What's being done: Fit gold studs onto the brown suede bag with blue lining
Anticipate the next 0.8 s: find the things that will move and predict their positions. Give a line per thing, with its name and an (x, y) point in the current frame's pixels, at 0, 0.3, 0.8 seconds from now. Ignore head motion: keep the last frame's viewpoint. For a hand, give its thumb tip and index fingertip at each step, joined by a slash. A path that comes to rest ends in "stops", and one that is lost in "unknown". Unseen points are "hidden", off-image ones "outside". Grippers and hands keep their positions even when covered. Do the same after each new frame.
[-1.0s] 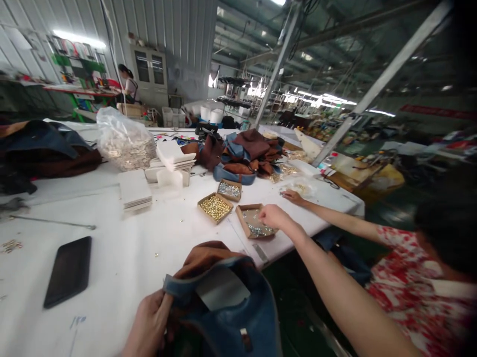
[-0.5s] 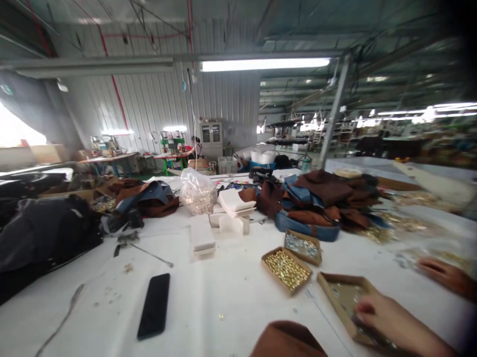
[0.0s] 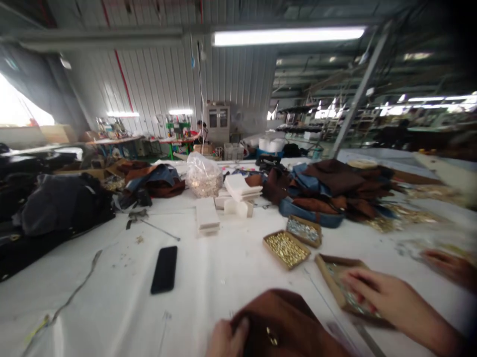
brown suede bag with blue lining: (283, 329) outside outside
left hand: (254, 302)/(245, 318) (250, 297)/(245, 346) (251, 311)/(245, 314)
right hand: (339, 273)/(352, 294) outside (261, 281)/(262, 288)

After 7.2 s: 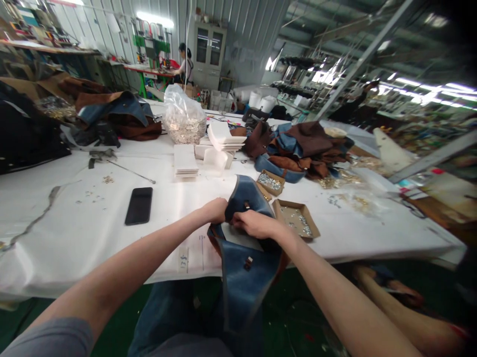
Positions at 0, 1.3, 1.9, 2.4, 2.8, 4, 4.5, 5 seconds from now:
brown suede bag with blue lining: (247, 253) (244, 245) (245, 244) (245, 244) (246, 244) (249, 243) (252, 248) (253, 250)
right hand: (239, 225)/(236, 228) (230, 220)/(227, 223) (227, 223)/(225, 223) (228, 222)/(225, 222) (228, 223)/(225, 223) (223, 214)/(216, 215) (222, 222)/(222, 221) (227, 220)/(230, 220)

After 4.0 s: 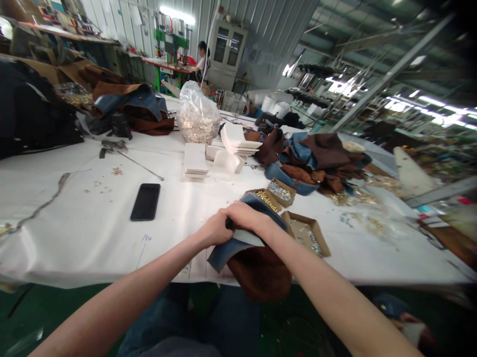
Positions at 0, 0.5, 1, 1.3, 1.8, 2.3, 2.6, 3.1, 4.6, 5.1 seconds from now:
brown suede bag with blue lining: (256, 256) (258, 261) (261, 264) (274, 270) (281, 301) (272, 282) (259, 278) (264, 288) (270, 318) (274, 321)
gold stud: hidden hidden hidden hidden hidden (274, 233) (262, 237) (270, 241) (273, 272) (277, 273)
right hand: (231, 221)/(223, 221) (228, 229)/(229, 228) (234, 228)/(237, 228) (255, 228)/(250, 230) (305, 251)/(289, 245) (305, 265)/(295, 257) (294, 271)/(287, 262) (304, 293)/(292, 293) (313, 337)/(302, 339) (319, 341)/(295, 330)

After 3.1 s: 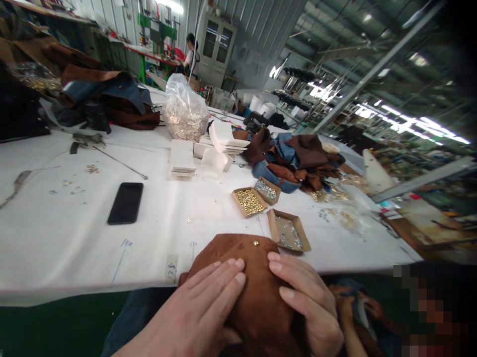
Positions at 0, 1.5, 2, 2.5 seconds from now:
brown suede bag with blue lining: (250, 293) (255, 325) (259, 328) (252, 330)
gold stud: (256, 243) (258, 275) (263, 276) (263, 279)
left hand: (236, 328)/(247, 276) (225, 341)/(280, 301) (239, 336)/(264, 295) (239, 333)/(250, 300)
right hand: (288, 294)/(277, 296) (297, 342)/(287, 344) (303, 347)/(280, 336) (296, 353)/(279, 349)

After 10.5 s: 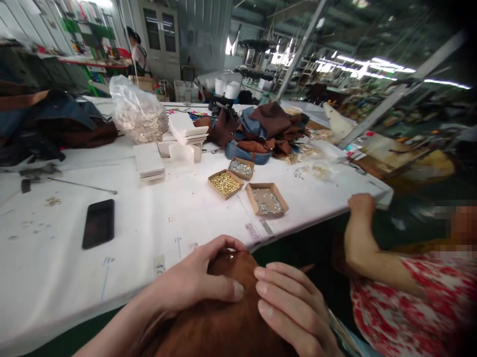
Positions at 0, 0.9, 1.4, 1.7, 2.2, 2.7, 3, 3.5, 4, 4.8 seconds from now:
brown suede bag with blue lining: (224, 315) (211, 318) (215, 311) (218, 317) (217, 315) (214, 310) (214, 310) (225, 306) (223, 309) (224, 315)
gold stud: (231, 257) (217, 255) (207, 255) (204, 256) (206, 256) (204, 249) (203, 246) (208, 245) (204, 250) (205, 256)
left hand: (246, 300)/(245, 255) (227, 315)/(231, 250) (205, 268)/(209, 266) (199, 253)/(207, 267) (199, 261)/(202, 265) (195, 253)/(192, 266) (192, 252)/(193, 265) (197, 255)/(207, 268) (203, 256)/(205, 269) (205, 263)/(210, 273)

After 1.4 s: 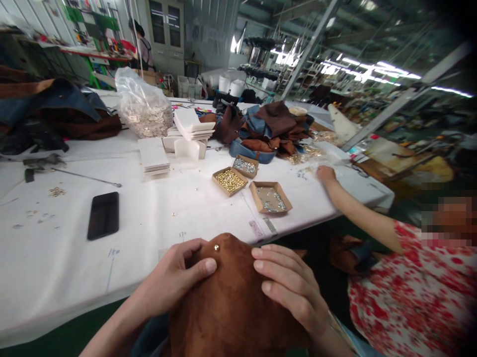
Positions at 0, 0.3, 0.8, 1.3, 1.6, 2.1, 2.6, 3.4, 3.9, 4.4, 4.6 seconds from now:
brown suede bag with blue lining: (227, 302) (230, 307) (229, 306) (224, 301) (223, 301) (233, 299) (231, 301) (234, 306) (234, 310) (235, 310) (238, 307)
gold stud: (217, 248) (214, 248) (215, 249) (213, 242) (211, 240) (215, 239) (211, 243) (214, 249) (207, 253) hidden hidden
left hand: (217, 260)/(218, 258) (210, 246)/(216, 260) (209, 253)/(211, 258) (204, 246)/(200, 259) (201, 245)/(201, 258) (206, 248)/(214, 261) (211, 249)/(211, 263) (213, 256)/(216, 266) (216, 258)/(218, 261) (216, 252)/(220, 259) (200, 240)/(213, 249)

